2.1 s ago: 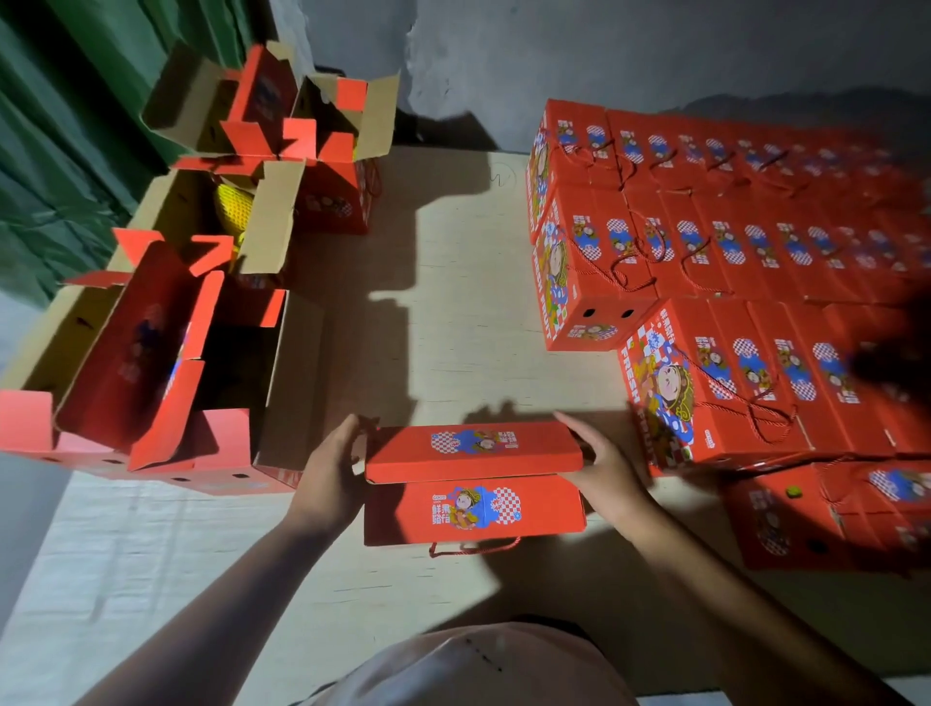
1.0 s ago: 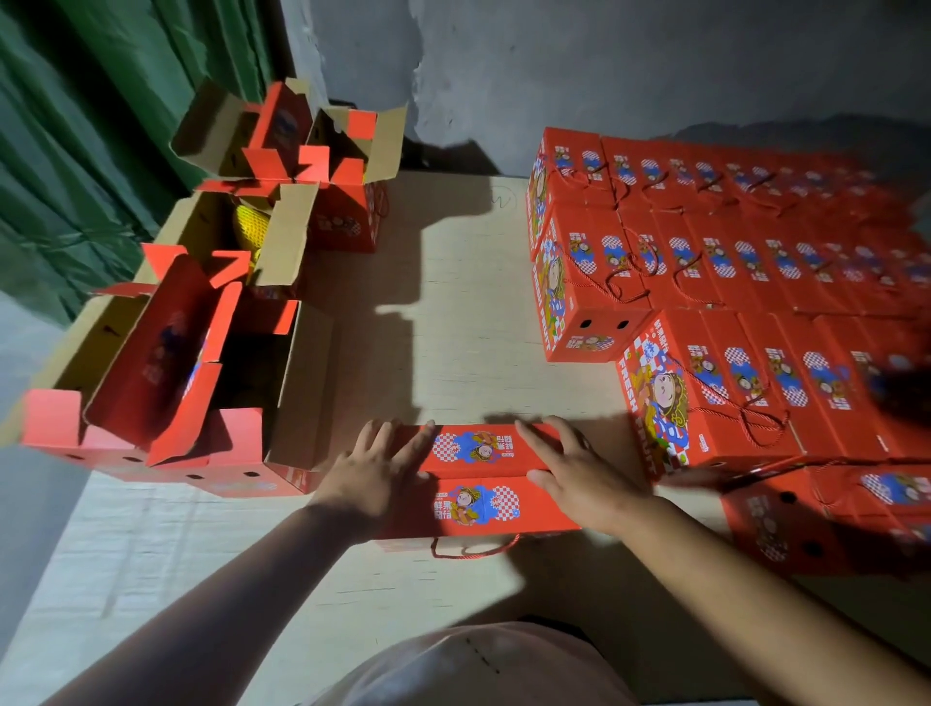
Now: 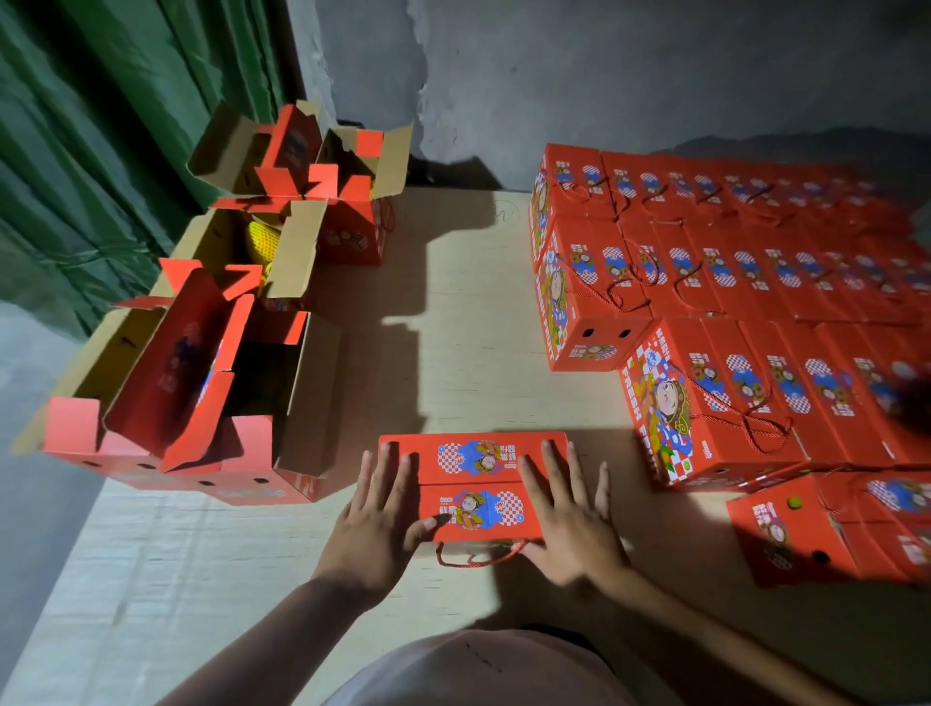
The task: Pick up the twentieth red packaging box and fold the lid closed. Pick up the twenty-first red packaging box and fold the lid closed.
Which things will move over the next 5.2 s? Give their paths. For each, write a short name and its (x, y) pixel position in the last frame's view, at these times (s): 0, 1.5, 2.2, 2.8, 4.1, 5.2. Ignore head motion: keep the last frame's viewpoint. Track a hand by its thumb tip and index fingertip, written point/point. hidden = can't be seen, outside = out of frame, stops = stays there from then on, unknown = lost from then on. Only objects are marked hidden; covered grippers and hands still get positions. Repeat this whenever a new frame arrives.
red printed gift box with cord handles: (474, 489) (512, 472) (641, 450) (676, 394) (622, 415) (622, 415)
red printed gift box of yellow fruit: (262, 403) (262, 403) (262, 403) (262, 403) (265, 399) (385, 477)
left hand: (435, 518)/(402, 451) (453, 489)/(431, 473) (610, 515)/(573, 441) (651, 455)/(613, 396) (305, 405)/(296, 398) (362, 539)/(373, 532)
right hand: (515, 551)/(530, 456) (530, 417)/(506, 408) (651, 371)/(637, 355) (686, 324)/(667, 317) (404, 436)/(403, 423) (496, 450)/(488, 445)

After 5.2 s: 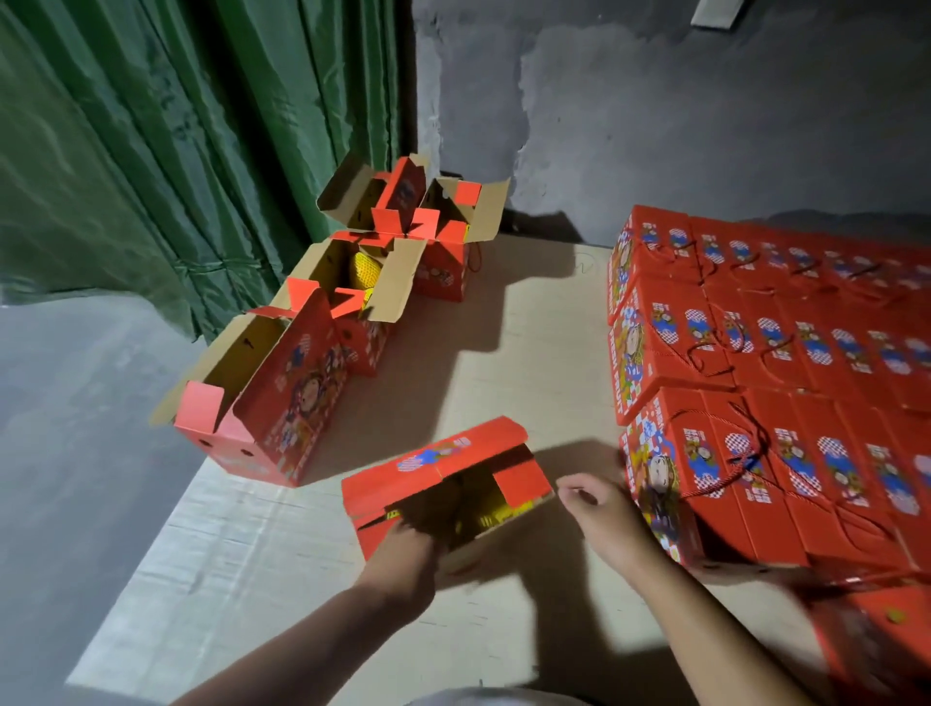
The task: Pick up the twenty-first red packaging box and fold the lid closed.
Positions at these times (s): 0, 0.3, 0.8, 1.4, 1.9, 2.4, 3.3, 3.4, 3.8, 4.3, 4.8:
red printed gift box of yellow fruit: (448, 502) (462, 553) (463, 549) (460, 553) (462, 557) (461, 558) (462, 540) stops
left hand: (423, 558)/(434, 554) (421, 587)/(441, 575) (419, 603)/(439, 557) (396, 585)/(392, 519) (353, 622)/(372, 537) (361, 627)/(372, 541) (399, 594)/(401, 509) (401, 615)/(399, 519) (405, 611)/(405, 530) stops
right hand: (563, 494)/(555, 488) (551, 532)/(535, 524) (529, 518)/(526, 465) (546, 544)/(533, 502) (572, 619)/(547, 542) (574, 614)/(548, 543) (546, 563)/(544, 538) (547, 562)/(547, 539) (512, 612)/(538, 535) (513, 609)/(529, 538) (515, 611)/(529, 542)

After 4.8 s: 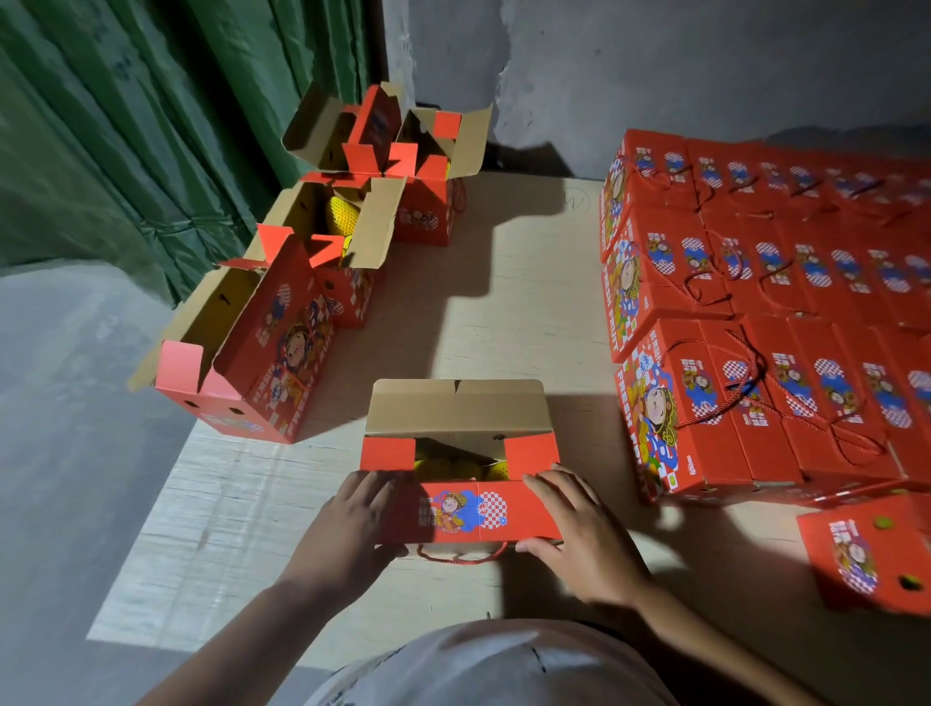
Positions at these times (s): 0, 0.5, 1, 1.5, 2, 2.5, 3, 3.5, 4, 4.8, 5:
red printed gift box of yellow fruit: (461, 483) (461, 484) (460, 484) (459, 485) (458, 483) (460, 484) (481, 491) stops
left hand: (408, 546)/(403, 468) (412, 548)/(409, 467) (422, 549)/(402, 473) (431, 545)/(404, 470) (380, 486)/(349, 454) (378, 466)/(388, 457) (403, 483)/(413, 469) (436, 517)/(458, 484) (431, 505)/(463, 476) (433, 514)/(444, 484) (435, 512)/(443, 484)
right hand: (518, 543)/(530, 478) (520, 540)/(531, 474) (523, 538)/(530, 472) (518, 547)/(533, 471) (536, 514)/(538, 464) (545, 464)/(538, 462) (565, 471)/(560, 475) (572, 475)/(571, 484) (571, 474)/(571, 484) (540, 478)/(545, 493) (538, 480)/(540, 485)

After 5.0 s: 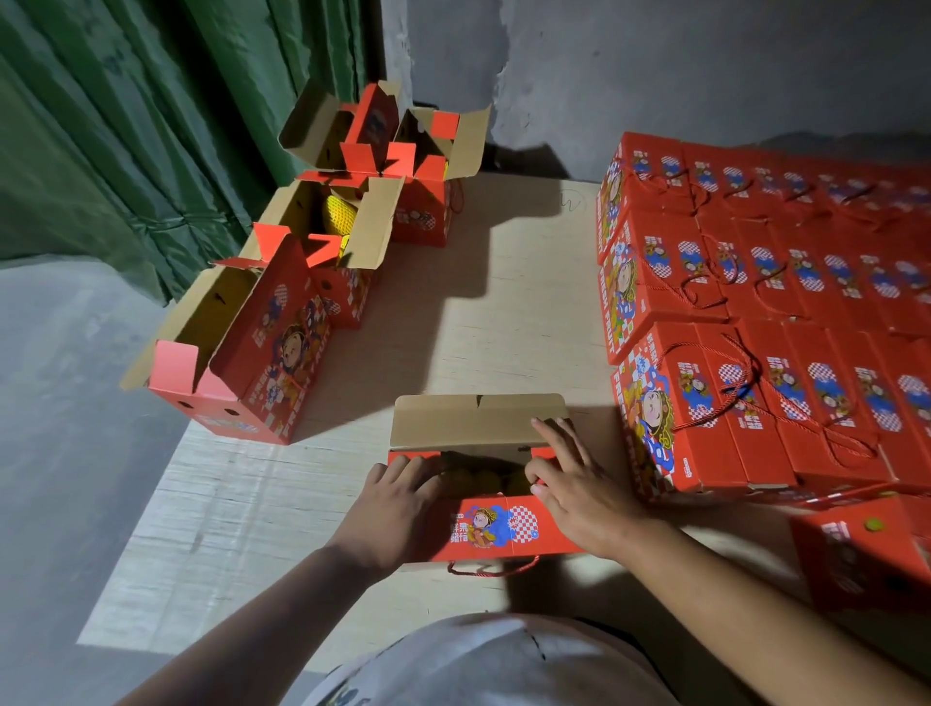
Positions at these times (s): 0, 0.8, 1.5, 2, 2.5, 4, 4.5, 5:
left hand: (433, 515)/(441, 486) (414, 479)/(401, 445) (407, 497)/(412, 443) (428, 510)/(407, 444) (465, 501)/(443, 428) (466, 495)/(443, 426) (456, 466)/(443, 423) (430, 463)/(422, 428)
right hand: (536, 483)/(538, 487) (541, 488)/(555, 455) (554, 495)/(562, 429) (556, 505)/(563, 438) (529, 495)/(526, 428) (526, 488)/(526, 426) (533, 466)/(524, 428) (541, 465)/(532, 427)

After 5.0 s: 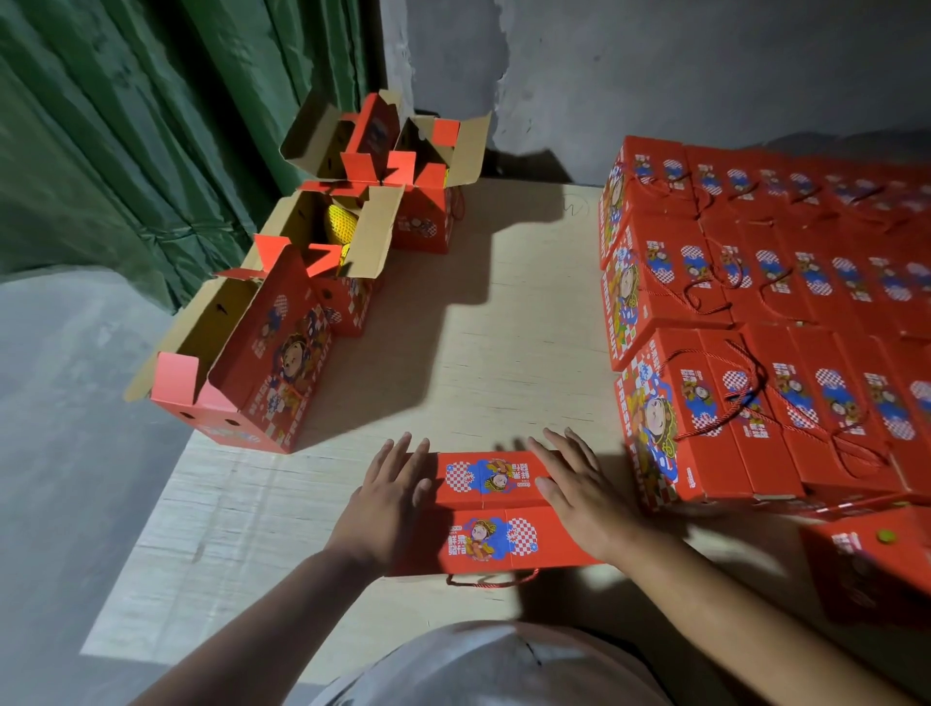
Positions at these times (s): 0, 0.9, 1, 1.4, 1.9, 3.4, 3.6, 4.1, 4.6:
red printed gift box of yellow fruit: (489, 514) (489, 514) (489, 514) (485, 514) (485, 507) (481, 515) (485, 519) (505, 478) (521, 480)
left hand: (427, 475)/(420, 438) (432, 486)/(424, 440) (432, 486)/(424, 439) (408, 512)/(402, 548) (407, 488)/(410, 510) (419, 459)/(432, 484) (406, 436)/(423, 455) (436, 389)/(450, 419) (457, 411)/(482, 431)
right hand: (540, 476)/(531, 437) (537, 483)/(533, 438) (537, 482)/(534, 437) (538, 482)/(536, 437) (543, 495)/(545, 460) (538, 511)/(547, 504) (569, 435)/(555, 429) (619, 316)/(611, 352) (583, 371)/(574, 385)

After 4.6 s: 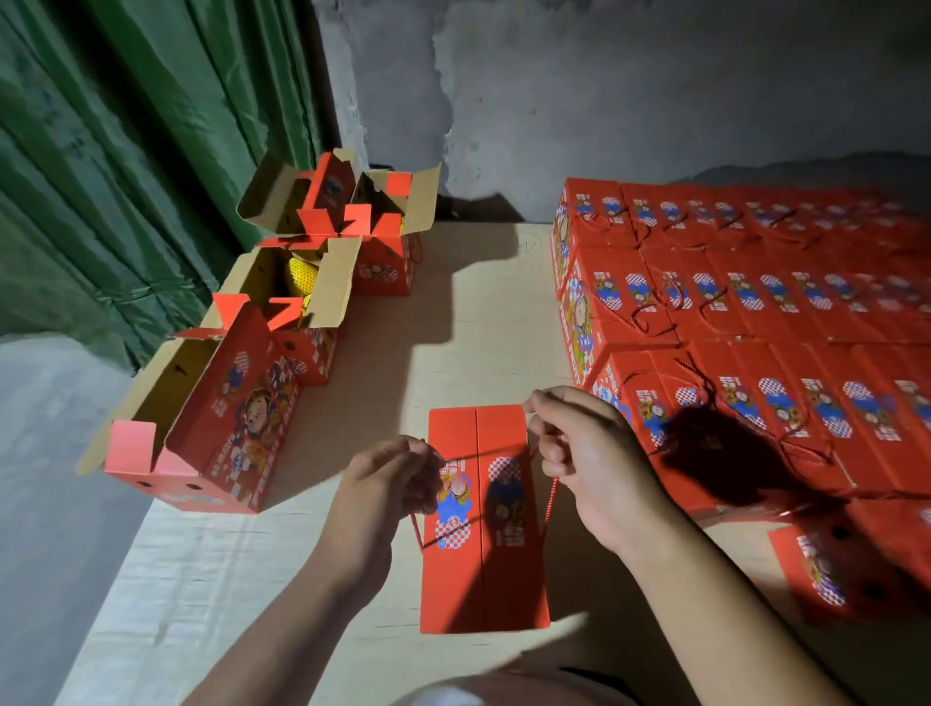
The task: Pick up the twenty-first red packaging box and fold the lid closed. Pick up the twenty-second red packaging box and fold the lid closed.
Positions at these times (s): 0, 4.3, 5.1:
red printed gift box of yellow fruit: (483, 517) (535, 217) (531, 227)
left hand: (417, 455)/(441, 473) (505, 257)/(522, 225) (385, 267)/(388, 271)
right hand: (533, 404)/(526, 419) (508, 284)/(501, 237) (519, 266)/(524, 219)

